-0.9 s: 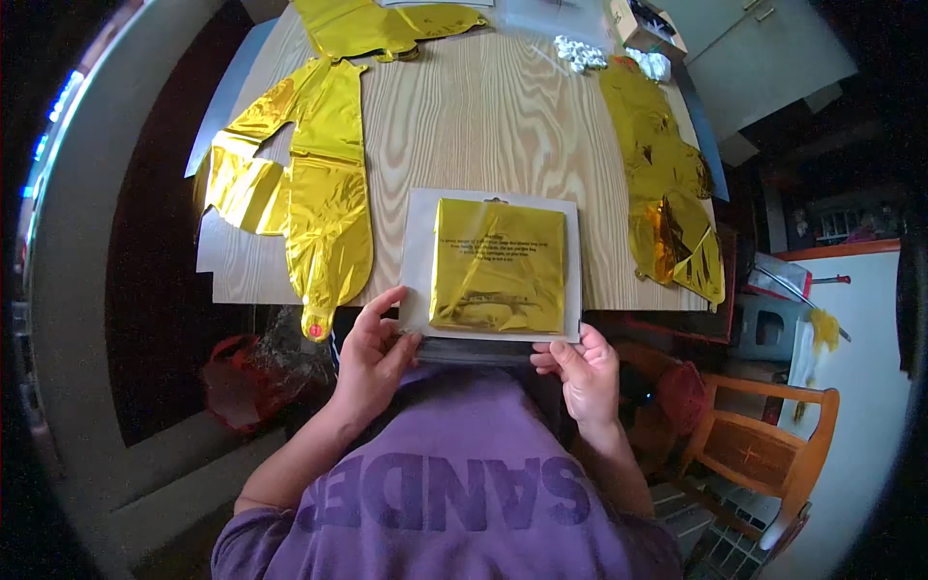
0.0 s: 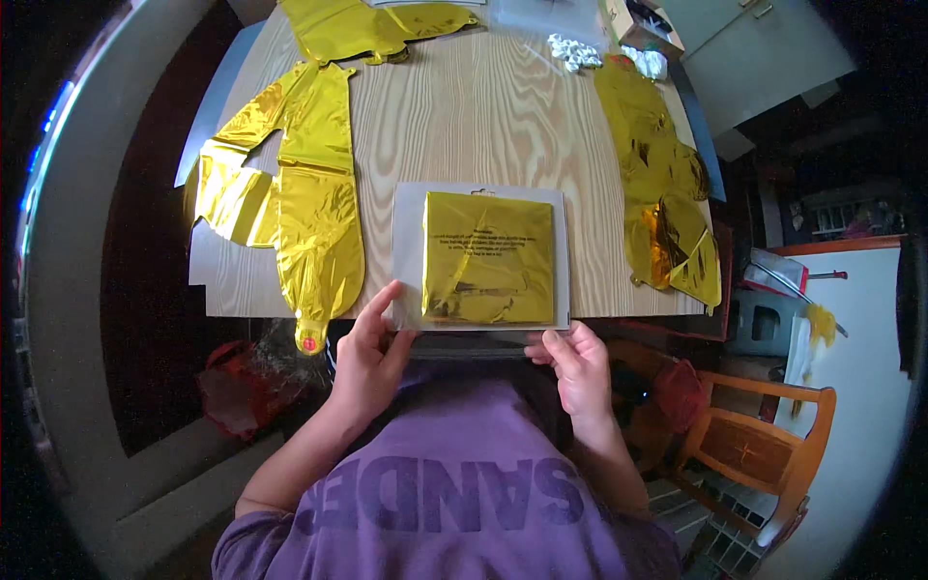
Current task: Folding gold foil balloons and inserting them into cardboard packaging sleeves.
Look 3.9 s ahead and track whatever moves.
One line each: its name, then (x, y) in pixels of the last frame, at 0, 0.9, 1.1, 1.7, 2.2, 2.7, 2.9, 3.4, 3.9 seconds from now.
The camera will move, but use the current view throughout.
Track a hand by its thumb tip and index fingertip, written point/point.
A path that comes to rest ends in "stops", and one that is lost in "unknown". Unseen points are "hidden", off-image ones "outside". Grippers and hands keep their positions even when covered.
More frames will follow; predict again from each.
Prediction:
clear packaging sleeve with card and folded gold balloon: (483, 260) (472, 243) (469, 237) (469, 226) (472, 232) (468, 235) (467, 226) (470, 224) (475, 226)
thin white plastic straw: (544, 58) (544, 58) (544, 58) (542, 90) (564, 289) (551, 266) (543, 247) hidden hidden
left hand: (407, 335)/(392, 282) (464, 322)/(481, 263) (469, 319)/(491, 264) (468, 316)/(470, 275) (458, 302)/(462, 285) (460, 308)/(461, 288) (458, 306)/(462, 285) (495, 316)/(526, 291) (493, 319)/(527, 296)
right hand: (550, 323)/(545, 330) (545, 312)/(551, 291) (553, 315)/(557, 286) (548, 107)/(553, 101) (530, 335)/(538, 333) (553, 309)/(561, 278) (551, 294)/(555, 271) (555, 321)/(562, 301) (558, 330)/(568, 327)

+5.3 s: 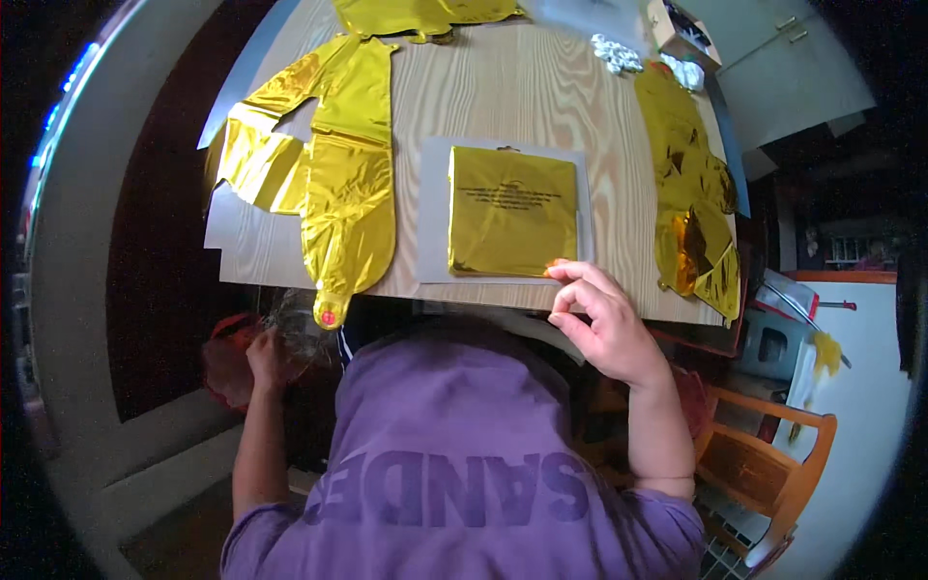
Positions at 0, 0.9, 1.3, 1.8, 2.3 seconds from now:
clear packaging sleeve with card and folded gold balloon: (506, 212) (506, 212) (519, 222) (524, 235) (510, 243)
left hand: (280, 330)/(282, 331) (328, 345)/(324, 346) (439, 313)/(462, 281) (424, 290)/(420, 276) (465, 299)/(492, 257)
right hand: (554, 319)/(569, 311) (585, 333)/(595, 300) (573, 312)/(573, 287) (582, 293)/(598, 284) (579, 308)/(602, 310)

